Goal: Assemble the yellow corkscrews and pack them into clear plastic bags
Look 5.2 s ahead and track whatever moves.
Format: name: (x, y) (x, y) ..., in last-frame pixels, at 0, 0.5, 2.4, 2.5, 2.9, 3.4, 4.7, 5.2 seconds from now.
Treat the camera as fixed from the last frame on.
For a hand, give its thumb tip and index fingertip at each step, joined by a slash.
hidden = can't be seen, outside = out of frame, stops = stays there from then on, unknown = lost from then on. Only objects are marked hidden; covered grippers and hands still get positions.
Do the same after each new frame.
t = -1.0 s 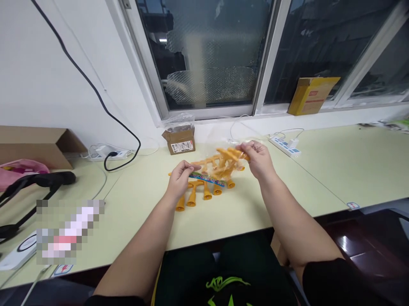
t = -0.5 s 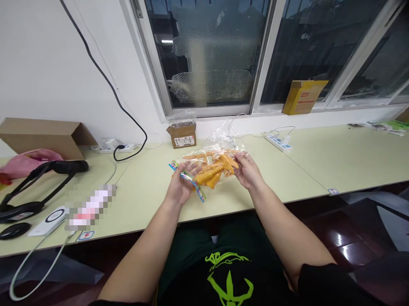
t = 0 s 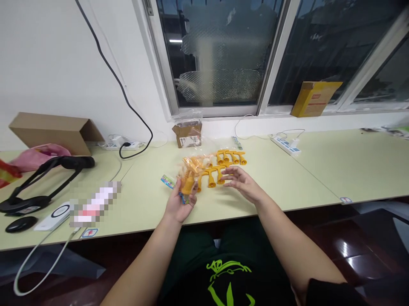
clear plastic bag of yellow corkscrews: (190, 173) (205, 152) (214, 161) (215, 162) (215, 165) stops
yellow corkscrew: (220, 175) (232, 173) (233, 152) (228, 156) (223, 160) (220, 161) (221, 162) (221, 167)
left hand: (182, 178)/(189, 175) (201, 155)/(196, 155) (207, 163)/(203, 159) (208, 164)/(206, 160) (210, 167)/(210, 156) (209, 164)/(210, 162) (209, 162)/(208, 156) (202, 155)/(208, 156)
right hand: (229, 183)/(226, 171) (227, 172)/(228, 166) (237, 151)/(238, 150) (234, 154)/(234, 153) (233, 156)/(226, 155) (227, 160)/(222, 159) (227, 159)/(223, 159) (227, 156)/(225, 157)

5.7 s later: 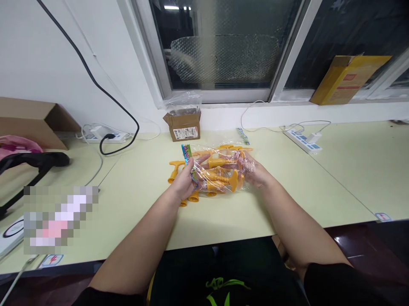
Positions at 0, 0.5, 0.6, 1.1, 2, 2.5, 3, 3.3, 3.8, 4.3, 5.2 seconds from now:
clear plastic bag of yellow corkscrews: (218, 171) (217, 177) (217, 176) (215, 170) (206, 161) (220, 163) (217, 175) (214, 172) (212, 175) (218, 157) (204, 163)
left hand: (195, 156)/(209, 155) (198, 158)/(212, 160) (199, 159)/(212, 160) (207, 165)/(207, 162) (195, 157)/(200, 157) (198, 165)/(200, 155) (209, 173)/(205, 172) (202, 165)/(196, 164) (196, 169)/(195, 160) (205, 167)/(206, 157) (189, 159)/(190, 158)
right hand: (238, 157)/(231, 158) (231, 164)/(224, 161) (231, 161)/(226, 161) (237, 169)/(228, 158) (226, 165)/(225, 160) (240, 155)/(238, 147) unknown

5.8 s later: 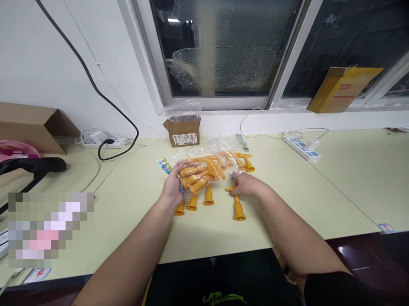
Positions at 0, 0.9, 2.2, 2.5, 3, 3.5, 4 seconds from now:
clear plastic bag of yellow corkscrews: (199, 172) (204, 176) (207, 175) (210, 180) stops
yellow corkscrew: (237, 204) (240, 159) (225, 166) (227, 168) (226, 174) (218, 174) (215, 173)
left hand: (186, 165)/(186, 164) (191, 166)/(190, 164) (192, 167)/(194, 163) (195, 168)/(197, 165) (196, 168)/(199, 165) (194, 166)/(200, 164) (197, 169)/(204, 166)
right hand: (231, 194)/(233, 183) (249, 158)/(247, 158) (233, 166)/(233, 164) (238, 168)/(233, 164) (237, 177)/(237, 171) (229, 176)/(223, 173) (231, 174)/(226, 173)

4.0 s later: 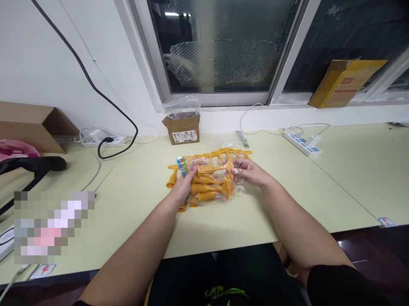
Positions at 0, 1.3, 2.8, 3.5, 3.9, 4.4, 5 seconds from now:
clear plastic bag of yellow corkscrews: (211, 179) (210, 181) (227, 173) (215, 162) (189, 154) (196, 162) (207, 168)
yellow corkscrew: hidden hidden hidden hidden (209, 188) (237, 188) (248, 151)
left hand: (197, 166)/(205, 163) (203, 168)/(199, 163) (215, 179)/(219, 177) (209, 172)/(212, 164) (182, 161)/(188, 154) (182, 158)/(195, 156) (192, 161)/(198, 165)
right hand: (231, 170)/(227, 169) (226, 172)/(223, 169) (252, 152)/(264, 137) (230, 161)/(232, 152) (220, 188)/(208, 183) (238, 193)/(235, 189) (249, 157)/(248, 152)

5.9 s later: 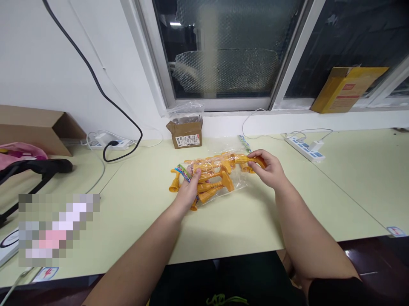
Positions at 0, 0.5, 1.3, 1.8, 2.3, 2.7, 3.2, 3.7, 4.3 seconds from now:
clear plastic bag of yellow corkscrews: (212, 176) (214, 178) (216, 182) (217, 182) (216, 182) (217, 182) (218, 183) (222, 193) (223, 192)
yellow corkscrew: (247, 160) (240, 164) (239, 172) (237, 171) (236, 166) (233, 162) (226, 171) (227, 179) (228, 179)
right hand: (248, 162)/(249, 159) (242, 168)/(238, 162) (235, 177)/(231, 170) (245, 157)/(242, 166) (242, 180)/(235, 165) (244, 162)/(241, 161) (235, 172)/(238, 167) (238, 177)/(235, 169) (241, 172)/(251, 176)

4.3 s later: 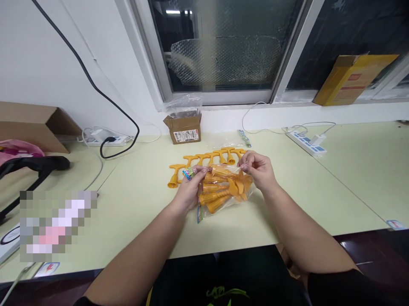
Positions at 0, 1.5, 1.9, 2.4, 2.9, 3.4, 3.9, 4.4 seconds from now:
clear plastic bag of yellow corkscrews: (222, 188) (227, 187) (231, 200) (228, 204) (226, 204) (232, 178) (226, 168) (217, 162)
yellow corkscrew: (227, 174) (224, 169) (226, 179) (223, 186) (221, 186) hidden hidden hidden
left hand: (207, 169)/(205, 171) (215, 180)/(212, 173) (221, 179)/(218, 184) (219, 175)/(218, 181) (217, 176)/(219, 182) (221, 165)/(223, 170) (228, 151)/(225, 156) (207, 132)/(205, 139)
right hand: (240, 168)/(250, 171) (242, 161)/(240, 164) (235, 169)/(232, 167) (237, 175)/(232, 175) (228, 172)/(234, 179) (227, 167)/(233, 171) (227, 165)/(235, 164) (233, 156)/(236, 154)

